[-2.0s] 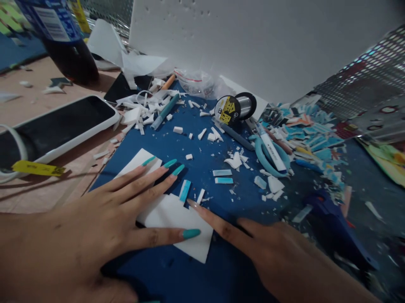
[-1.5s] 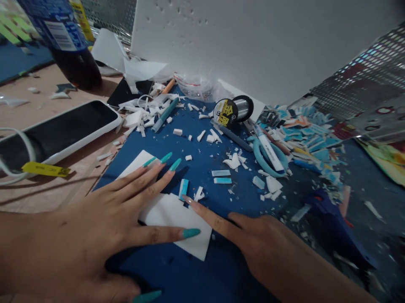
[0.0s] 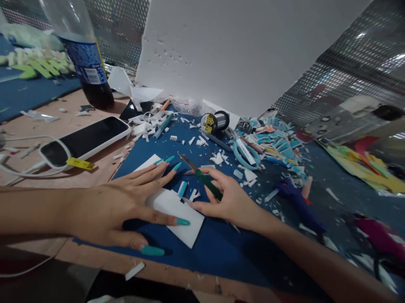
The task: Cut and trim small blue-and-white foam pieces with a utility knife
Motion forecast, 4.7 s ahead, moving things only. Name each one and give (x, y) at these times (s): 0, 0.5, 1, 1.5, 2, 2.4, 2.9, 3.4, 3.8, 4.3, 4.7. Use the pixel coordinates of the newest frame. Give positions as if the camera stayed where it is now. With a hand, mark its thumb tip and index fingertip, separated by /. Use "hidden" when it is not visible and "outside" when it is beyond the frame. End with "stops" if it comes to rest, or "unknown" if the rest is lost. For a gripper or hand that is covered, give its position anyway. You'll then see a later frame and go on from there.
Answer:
L-shaped white foam sheet: (166, 202) (166, 202) (163, 208) (169, 196) (162, 143) (158, 140) stops
green utility knife: (208, 183) (207, 183) (216, 180) (247, 154) (243, 165) (231, 172) (233, 173) stops
small blue-and-white foam strip: (182, 189) (185, 194) (193, 191) (222, 163) (219, 173) (210, 180) stops
left hand: (145, 247)/(179, 223) (150, 244)/(181, 220) (144, 233)/(179, 223) (153, 203)/(173, 183) (161, 153)/(163, 130) (188, 167)/(196, 146) (193, 182)/(200, 166) (189, 178)/(199, 158) (189, 179)/(196, 163) (193, 199)/(213, 186) (191, 200)/(212, 183)
right hand: (191, 205)/(191, 176) (195, 202)/(189, 186) (202, 197)/(199, 185) (230, 168)/(231, 160) (229, 178)/(226, 168) (219, 186)/(217, 176) (221, 185)/(218, 174) (220, 184)/(218, 175) (223, 188)/(225, 177) (221, 186)/(225, 179) (224, 185)/(229, 180)

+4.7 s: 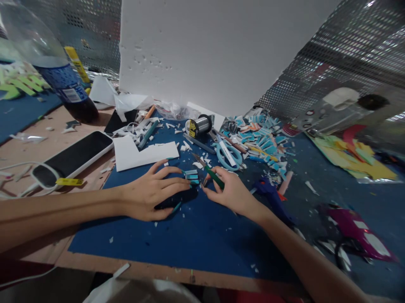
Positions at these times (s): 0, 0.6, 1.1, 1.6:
L-shaped white foam sheet: (139, 155) (139, 155) (135, 150) (129, 129)
green utility knife: (213, 175) (217, 172) (221, 162) (225, 149)
left hand: (171, 204)/(190, 188) (171, 185)/(181, 165) (166, 170)/(175, 144) (178, 134)/(184, 110)
right hand: (202, 188)/(208, 183) (207, 179)/(210, 170) (213, 169)/(216, 161) (223, 153)/(223, 143)

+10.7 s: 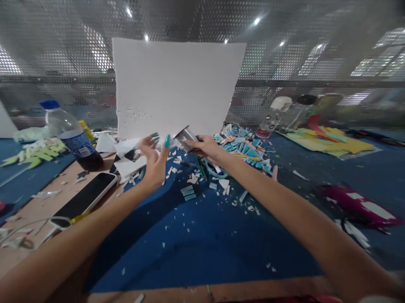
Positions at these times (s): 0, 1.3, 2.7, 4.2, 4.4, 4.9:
black wire spool with yellow label: (187, 139) (198, 162) (207, 162) (170, 154) stops
left hand: (164, 144)/(161, 138) (196, 189)/(194, 183) (178, 183)/(181, 195) (132, 123)/(136, 133) (130, 122)/(134, 132) (128, 122)/(134, 131)
right hand: (183, 140)/(182, 141) (193, 172)/(200, 158) (201, 162)/(212, 160) (200, 153)/(203, 146) (213, 162)/(214, 158) (215, 161)/(216, 157)

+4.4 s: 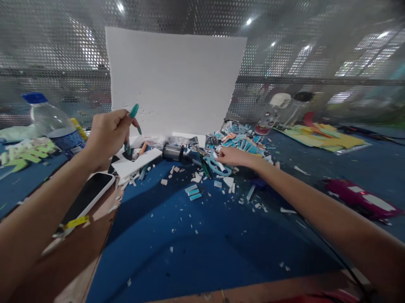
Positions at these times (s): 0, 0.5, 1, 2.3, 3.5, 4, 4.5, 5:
light blue scissors: (216, 164) (216, 164) hidden (179, 161) (215, 157) (219, 157) stops
small white foam scrap: (228, 181) (228, 181) (228, 181) (228, 181) (228, 181) (228, 181) (235, 186) (234, 184)
left hand: (131, 118)/(135, 129) (128, 118)/(134, 128) (120, 110)/(126, 122) (118, 110)/(124, 123) (174, 170)/(163, 180) (168, 168)/(160, 176) (170, 169)/(162, 171) (162, 153)/(155, 154)

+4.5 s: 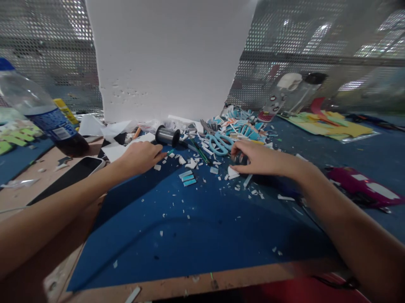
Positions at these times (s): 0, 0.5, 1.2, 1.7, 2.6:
small white foam scrap: (233, 172) (231, 170) (199, 187) (184, 190) (174, 182)
dark blue hot glue gun: (269, 170) (269, 170) (269, 170) (269, 170) (297, 163)
left hand: (164, 153)/(156, 156) (154, 136)/(148, 137) (198, 201)/(201, 167) (182, 188)/(193, 171) (173, 183)/(179, 173)
right hand: (234, 169)/(235, 159) (234, 175)/(229, 164) (206, 193)/(197, 174) (216, 184)/(211, 174) (283, 167)/(289, 180)

